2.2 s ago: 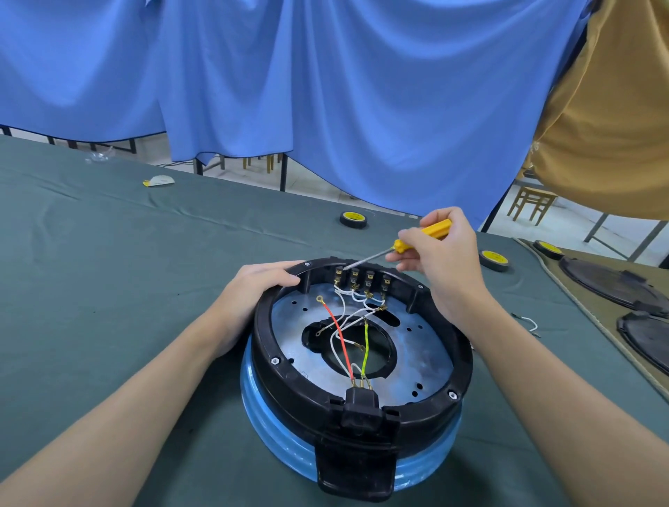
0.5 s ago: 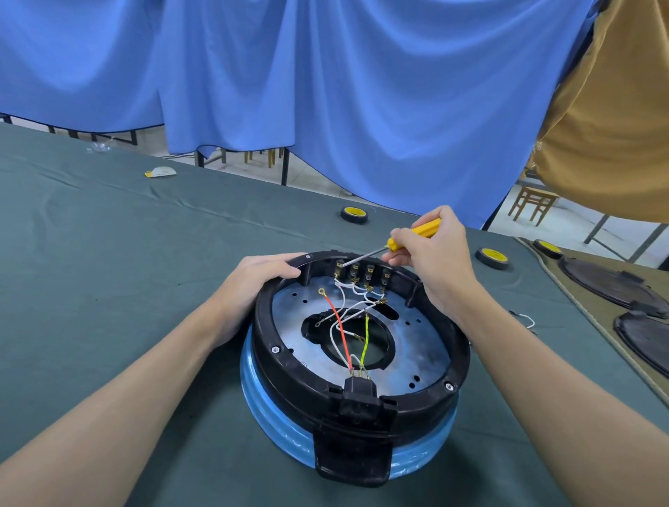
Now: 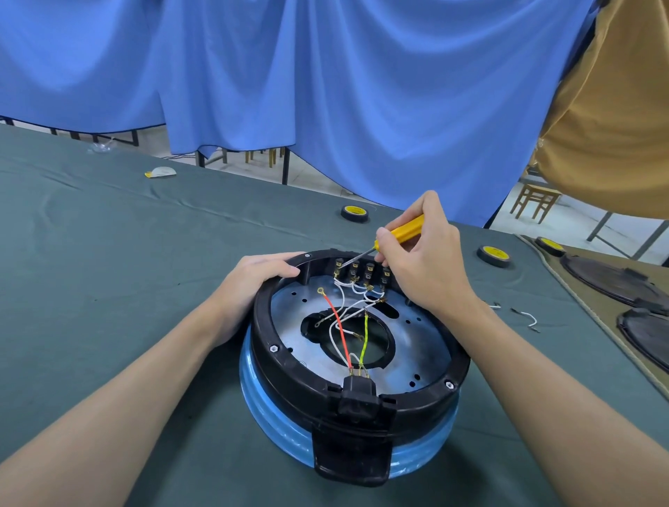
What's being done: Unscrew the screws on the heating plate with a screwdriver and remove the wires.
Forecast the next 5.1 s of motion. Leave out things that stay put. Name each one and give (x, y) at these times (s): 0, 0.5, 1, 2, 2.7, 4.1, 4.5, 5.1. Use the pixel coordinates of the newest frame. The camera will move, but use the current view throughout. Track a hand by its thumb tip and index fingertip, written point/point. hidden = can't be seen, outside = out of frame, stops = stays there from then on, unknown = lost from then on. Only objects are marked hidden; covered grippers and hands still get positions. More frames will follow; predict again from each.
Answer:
yellow-handled screwdriver: (380, 244) (374, 229) (390, 243) (389, 236) (367, 275) (516, 278) (553, 332) (529, 329)
bent white wire with terminals: (353, 304) (353, 304) (353, 304) (353, 304) (354, 308) (449, 263) (495, 309) (542, 379)
right hand: (383, 229)/(403, 226) (378, 212)/(391, 203) (389, 225)/(413, 226) (397, 220)/(409, 215) (341, 298)/(360, 294) (448, 239)/(460, 249) (496, 291)/(501, 298) (511, 344)/(536, 348)

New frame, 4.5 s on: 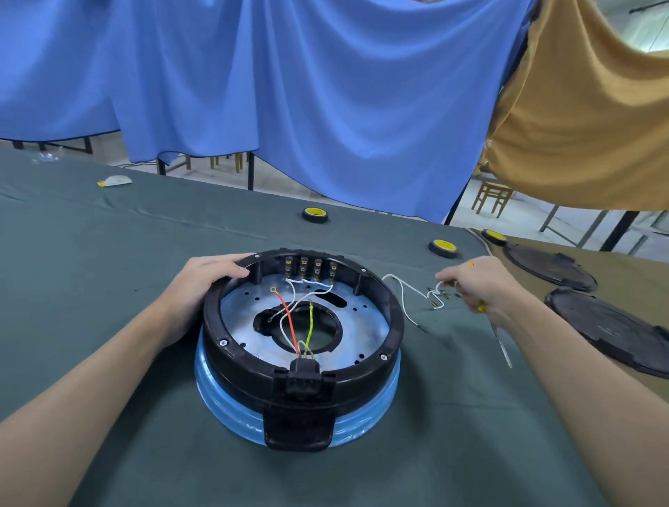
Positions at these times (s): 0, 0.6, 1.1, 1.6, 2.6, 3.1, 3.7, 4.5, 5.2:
yellow-handled screwdriver: (485, 312) (466, 311) (460, 298) (410, 244) (376, 276) (372, 277) (379, 259) (374, 243) (378, 258)
bent white wire with terminals: (418, 292) (453, 346) (434, 354) stops
left hand: (247, 277)/(272, 260) (247, 278)/(272, 262) (248, 278)/(273, 263) (248, 276)/(273, 261) (257, 272)/(273, 277) (253, 269)/(271, 274) (249, 272)/(273, 271) (250, 271)/(272, 272) (248, 274)/(273, 279)
right hand: (438, 280)/(442, 285) (453, 326)/(472, 328) (456, 307)/(473, 309) (383, 204)/(382, 204) (382, 260)/(377, 278) (376, 257)/(374, 278) (390, 246)/(398, 261) (386, 231)/(404, 230) (391, 237)/(405, 255)

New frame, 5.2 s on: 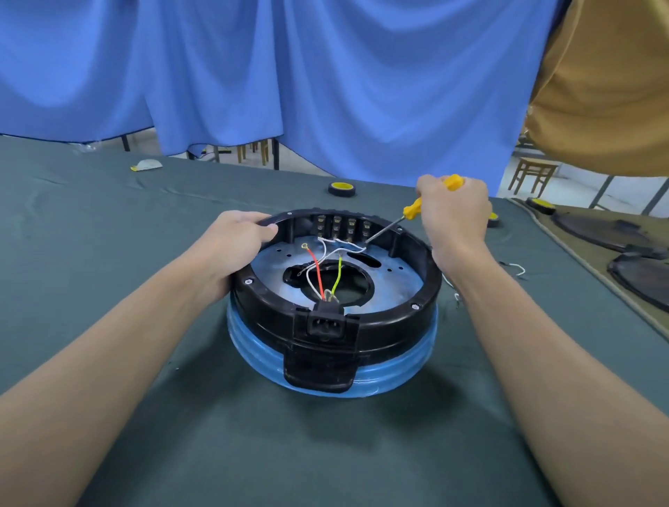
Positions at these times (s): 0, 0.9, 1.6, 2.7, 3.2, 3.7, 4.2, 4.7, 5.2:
yellow-handled screwdriver: (412, 211) (413, 206) (389, 210) (387, 189) (387, 190) (387, 192) (384, 187) (389, 203) (380, 208)
right hand: (426, 188)/(444, 204) (425, 185)/(443, 202) (398, 184)/(414, 209) (391, 171)/(413, 158) (387, 168)/(414, 168) (386, 172)/(412, 173) (387, 171)/(408, 156) (401, 174)/(422, 188) (393, 177)/(414, 191)

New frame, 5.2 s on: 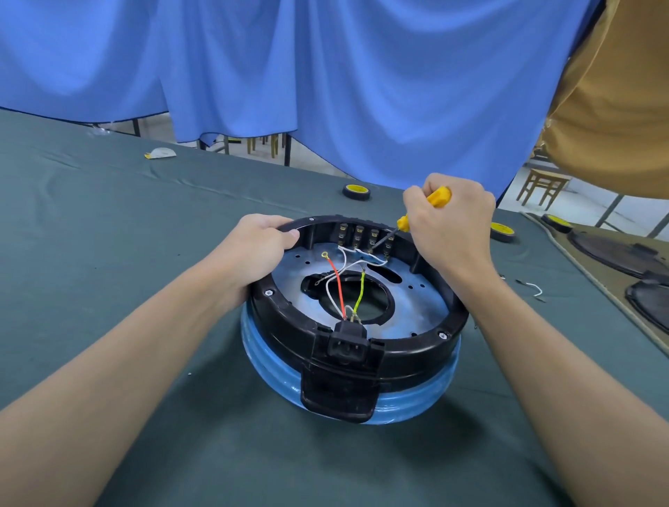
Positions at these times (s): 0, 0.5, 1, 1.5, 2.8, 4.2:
yellow-handled screwdriver: (406, 223) (403, 225) (402, 228) (411, 212) (419, 228) (422, 217)
right hand: (420, 192)/(444, 209) (419, 194)/(444, 212) (414, 196)/(437, 217) (425, 186)/(446, 200) (438, 209)/(457, 230) (435, 200)/(459, 205)

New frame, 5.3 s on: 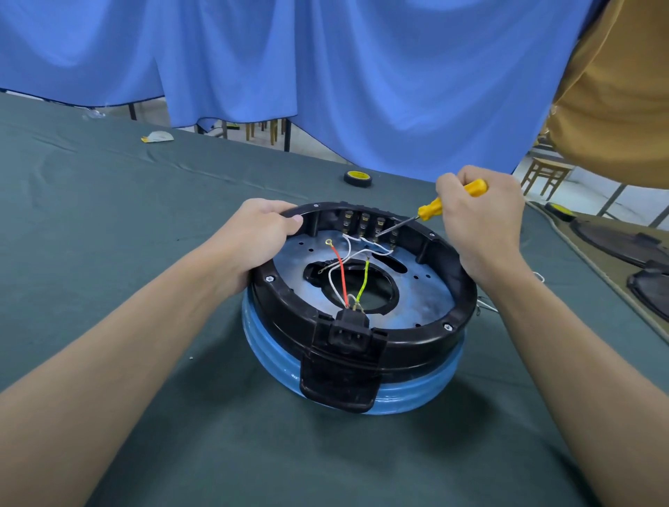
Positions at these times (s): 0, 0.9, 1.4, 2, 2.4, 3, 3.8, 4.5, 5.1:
yellow-handled screwdriver: (428, 211) (433, 207) (428, 209) (415, 215) (417, 225) (423, 219) (428, 209) (418, 226) (426, 222)
round black and blue cooker base with heating plate: (359, 300) (358, 300) (358, 303) (360, 318) stops
left hand: (295, 225)/(320, 232) (298, 225)/(321, 226) (299, 224)/(323, 225) (306, 227)/(331, 228) stops
right hand: (445, 187)/(472, 206) (445, 188)/(476, 204) (442, 182)/(471, 200) (429, 178)/(460, 208) (427, 180)/(446, 221) (437, 192)/(463, 217) (444, 188)/(475, 195) (428, 187)/(447, 227) (443, 202)/(469, 221)

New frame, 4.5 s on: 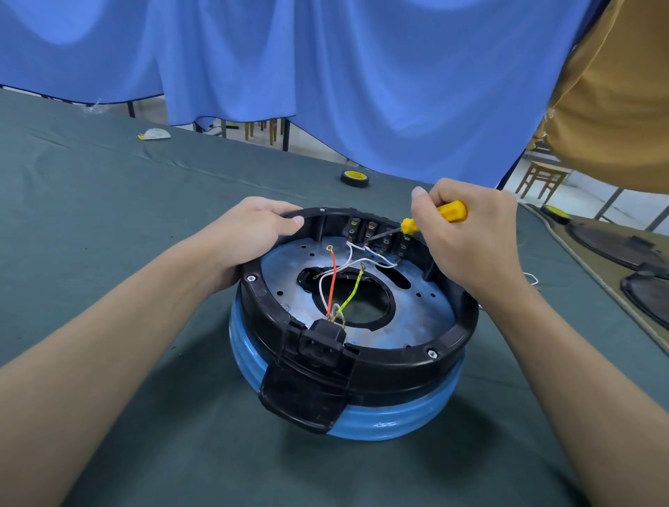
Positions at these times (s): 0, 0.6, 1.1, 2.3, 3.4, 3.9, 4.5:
yellow-handled screwdriver: (411, 226) (419, 222) (417, 205) (417, 222) (407, 218) (397, 212) (401, 202)
right hand: (421, 187)/(439, 226) (436, 202)/(461, 221) (431, 189)/(455, 188) (436, 194)/(462, 218) (425, 182)/(444, 216) (404, 175)/(425, 210) (410, 180)/(438, 194)

